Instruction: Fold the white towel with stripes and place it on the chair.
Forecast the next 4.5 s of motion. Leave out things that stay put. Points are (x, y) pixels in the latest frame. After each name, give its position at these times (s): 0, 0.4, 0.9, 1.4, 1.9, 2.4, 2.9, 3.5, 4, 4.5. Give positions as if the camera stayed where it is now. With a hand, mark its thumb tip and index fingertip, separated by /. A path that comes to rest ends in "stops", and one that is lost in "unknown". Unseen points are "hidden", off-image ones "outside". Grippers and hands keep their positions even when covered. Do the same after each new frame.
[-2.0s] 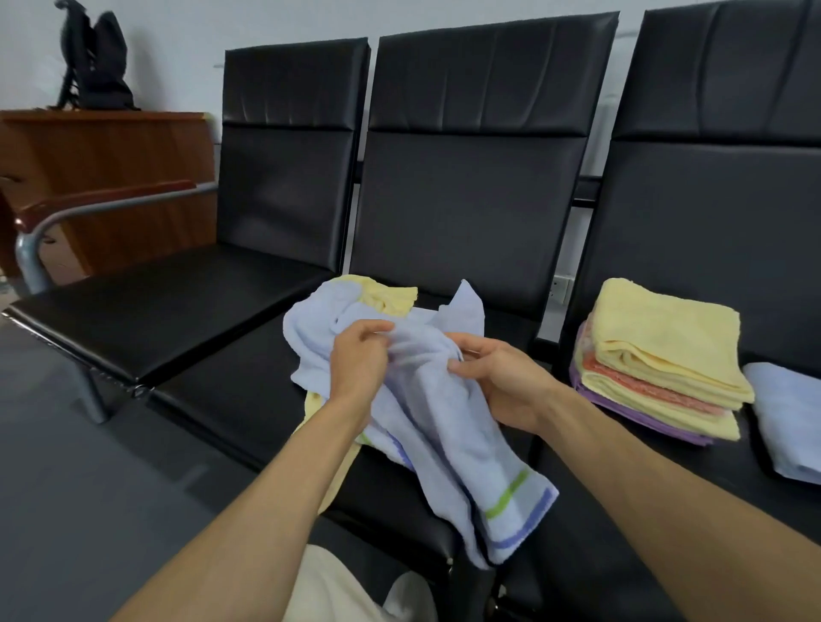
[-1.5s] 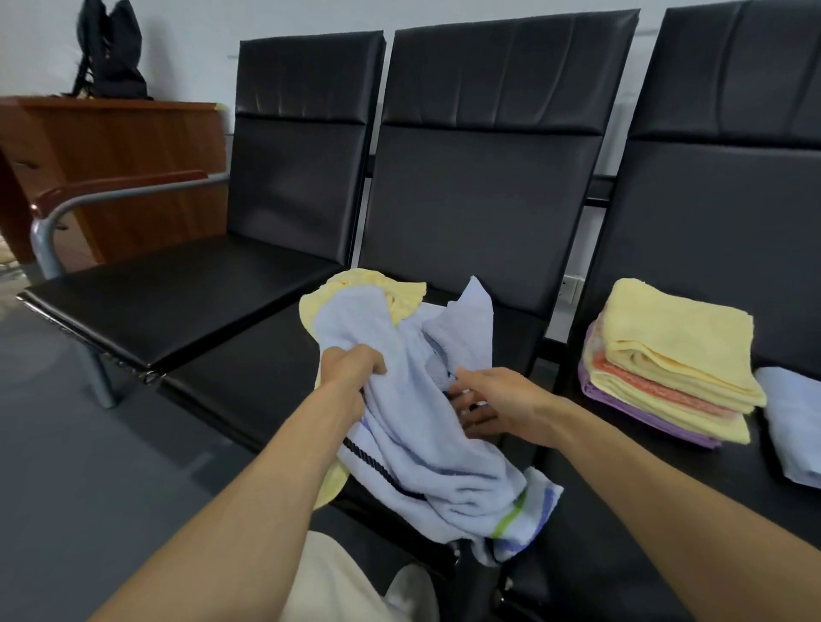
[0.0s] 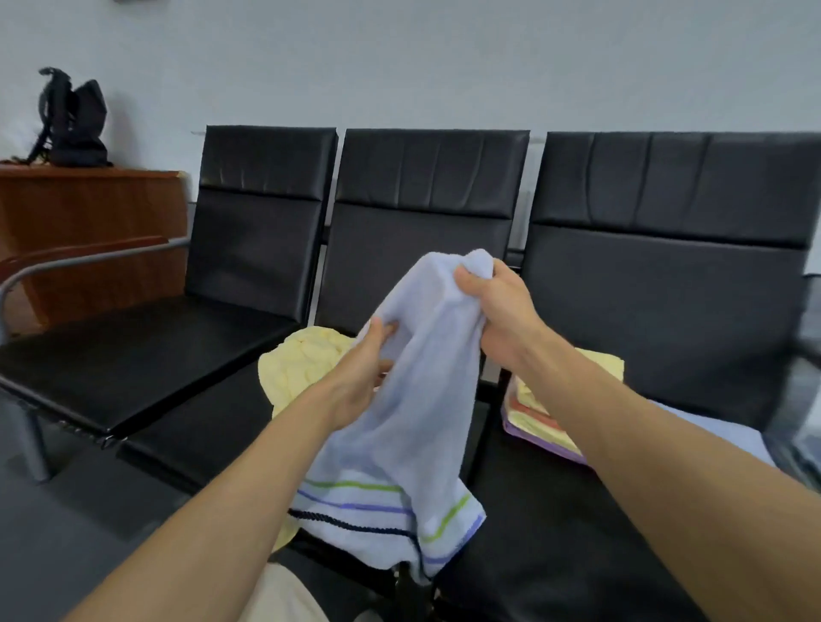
white towel with stripes: (408, 417) (543, 451) (616, 554) (582, 577) (595, 581) (644, 475) (750, 411) (707, 475) (643, 573) (629, 571)
left hand: (381, 312)/(411, 331) (536, 326)/(577, 387) (615, 431)/(615, 424) (553, 460)/(531, 458) (587, 484)/(559, 476) (582, 331)/(604, 343) (649, 230)/(630, 205) (541, 329)/(584, 311) (518, 537)/(526, 505) (537, 513)/(511, 519)
right hand: (455, 274)/(454, 267) (651, 285)/(644, 268) (768, 456)/(741, 434) (710, 525)/(714, 491) (750, 502)/(737, 496) (812, 395)/(780, 384) outside outside (790, 550)/(761, 543) (756, 555)/(730, 551)

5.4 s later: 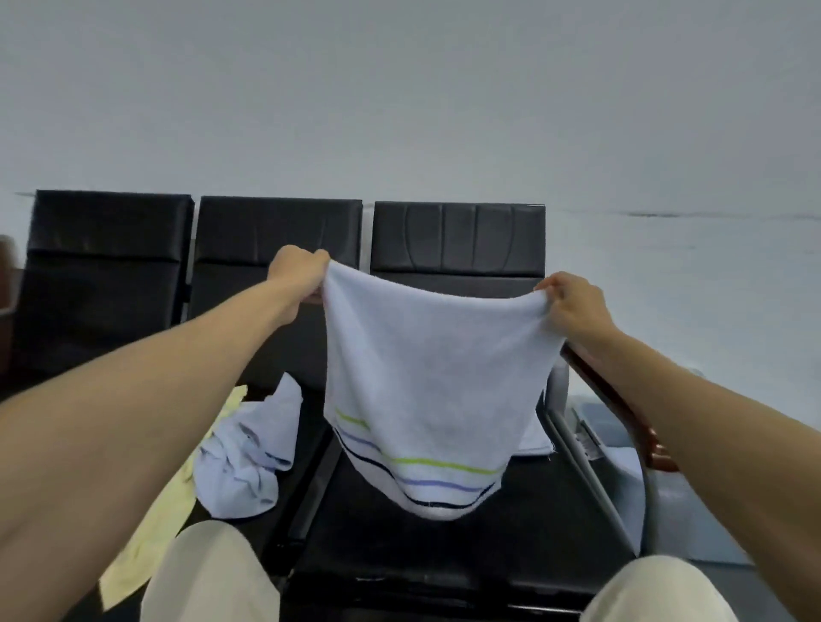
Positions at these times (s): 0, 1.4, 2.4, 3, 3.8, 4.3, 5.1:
white towel with stripes: (434, 391) (449, 395) (463, 445) (441, 487) (429, 527) (430, 525) (449, 503)
left hand: (321, 254)/(328, 268) (345, 285)/(344, 277) (324, 284)/(335, 294) (354, 395)/(359, 400) (341, 499)/(346, 502) (344, 510)/(328, 497) (398, 441)/(392, 447)
right hand: (561, 294)/(540, 289) (554, 294)/(557, 288) (544, 308)/(566, 311) (523, 419)/(526, 416) (522, 555)/(527, 550) (521, 544)/(552, 535) (509, 501)/(526, 498)

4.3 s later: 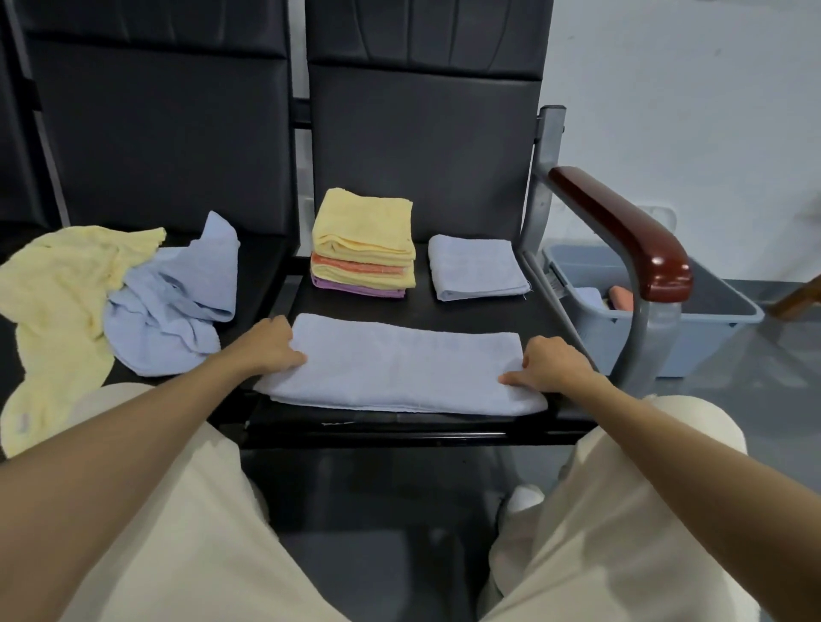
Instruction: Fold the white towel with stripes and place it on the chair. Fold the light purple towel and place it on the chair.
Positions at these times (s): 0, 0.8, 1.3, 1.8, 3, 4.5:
white towel with stripes: (405, 368) (423, 349) (464, 355) (451, 353) (476, 261) (475, 248)
left hand: (304, 357)/(283, 346) (362, 281)/(355, 289) (478, 316)/(480, 309) (415, 309)/(430, 301) (451, 260)/(440, 249) (211, 276)/(231, 269)
right hand: (499, 378)/(532, 369) (487, 339)/(503, 335) (500, 317)/(499, 325) (477, 312)/(496, 329) (509, 255)/(501, 250) (256, 275)/(259, 270)

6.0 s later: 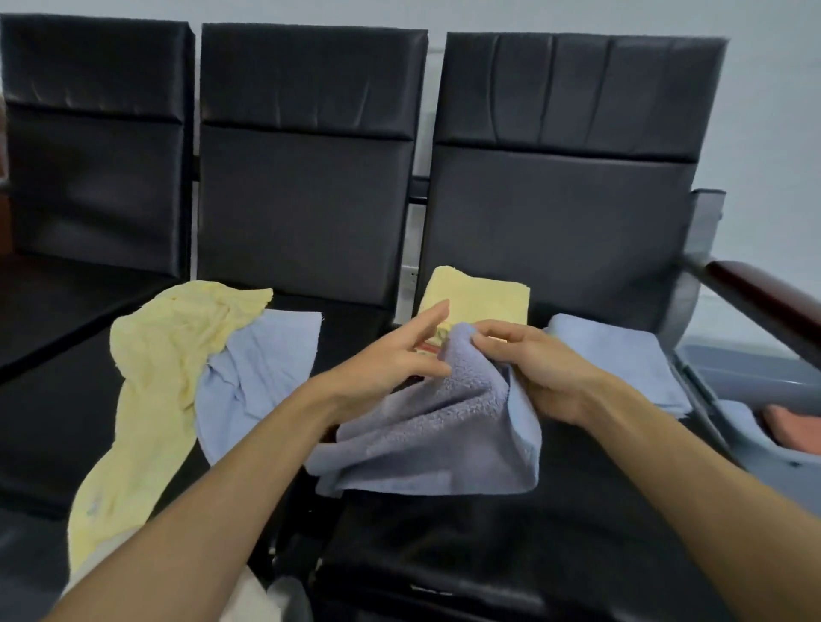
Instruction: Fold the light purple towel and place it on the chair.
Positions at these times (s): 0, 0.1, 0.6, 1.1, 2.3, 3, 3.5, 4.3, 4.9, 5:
light purple towel: (443, 430) (451, 438) (461, 444) (494, 408) (503, 504) (485, 486) (475, 479) (511, 485) (538, 500) (536, 501)
left hand: (451, 373)/(454, 305) (475, 367)/(474, 322) (489, 394)/(460, 395) (423, 362)/(410, 353) (419, 447)/(417, 447) (413, 425)/(410, 423) (408, 422)/(390, 390) (475, 400)/(472, 403) (599, 478)/(596, 497) (593, 466)/(590, 476)
right hand: (468, 338)/(454, 344) (490, 367)/(473, 364) (586, 425)/(590, 441) (624, 358)/(625, 379) (604, 486)/(616, 502) (568, 461)/(572, 459) (570, 450)/(588, 431) (599, 487)/(598, 499) (616, 490)/(593, 505) (602, 470)/(589, 503)

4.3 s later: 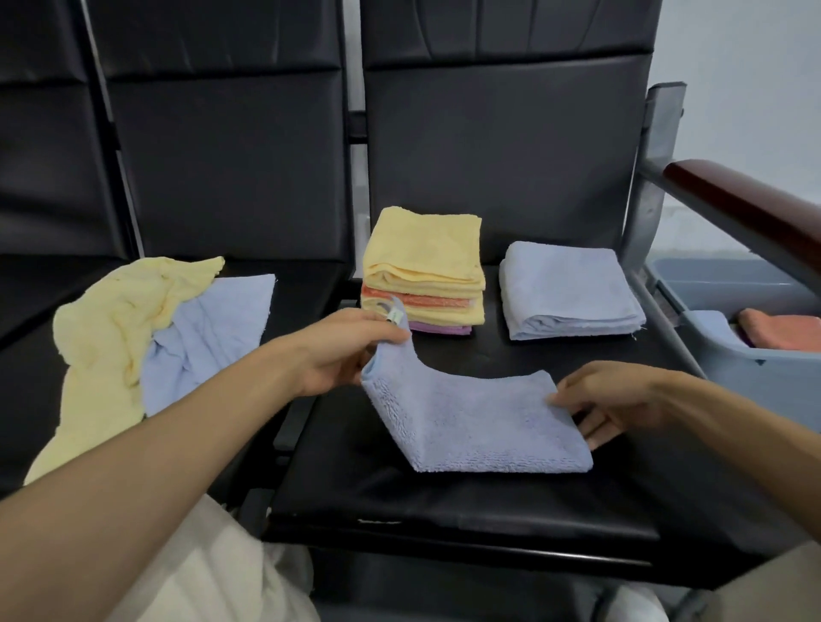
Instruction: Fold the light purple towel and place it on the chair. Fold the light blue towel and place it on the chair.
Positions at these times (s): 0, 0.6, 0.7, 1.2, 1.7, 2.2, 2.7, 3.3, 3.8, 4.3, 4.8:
light purple towel: (468, 417) (494, 427) (492, 429) (489, 413) (509, 344) (551, 303) (565, 277) (570, 271) stops
light blue towel: (205, 336) (205, 336) (205, 336) (205, 336) (205, 336) (205, 336) (205, 336) (205, 336) (205, 336) (198, 341) (252, 362)
long yellow towel: (105, 344) (105, 344) (105, 344) (105, 344) (105, 344) (105, 344) (105, 344) (105, 344) (105, 344) (105, 344) (98, 366)
left hand: (410, 338)/(411, 342) (546, 399)/(544, 416) (538, 387)/(537, 398) (433, 372)/(438, 362) (480, 350)/(489, 353) (532, 285)/(511, 266) (557, 285)/(545, 255) (478, 293)/(488, 286) (220, 334)/(236, 319) (189, 362)/(211, 364) (184, 365)/(221, 342)
right hand: (549, 407)/(550, 419) (565, 408)/(544, 425) (551, 391)/(542, 424) (513, 385)/(538, 384) (555, 300)/(572, 320) (589, 311)/(606, 290) (603, 276)/(630, 239) (552, 279)/(553, 265) (281, 310)/(289, 312) (234, 353)/(249, 360) (260, 321)/(257, 309)

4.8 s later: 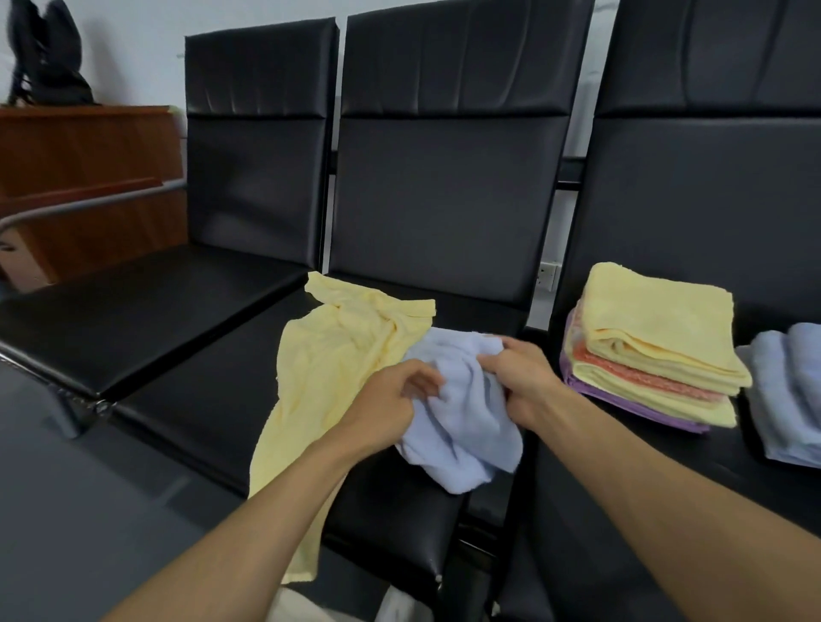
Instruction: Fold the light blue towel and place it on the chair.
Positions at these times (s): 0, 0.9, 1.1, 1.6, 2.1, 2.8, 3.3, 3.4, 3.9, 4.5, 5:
light blue towel: (459, 408) (548, 397) (596, 383) outside (818, 558) (795, 584) (787, 538) (793, 538) outside outside hidden
long yellow towel: (327, 378) (340, 377) (358, 367) stops
left hand: (404, 397)/(444, 383) (480, 371)/(482, 337) (577, 386)/(579, 342) (758, 199)/(786, 200) (656, 434)/(648, 401) (675, 492)/(650, 472) (648, 406)/(647, 410) (673, 431)/(638, 397) (673, 286)/(674, 294) outside outside
right hand: (475, 366)/(468, 351) (592, 306)/(596, 284) (646, 275)/(636, 262) outside outside outside outside outside outside unknown

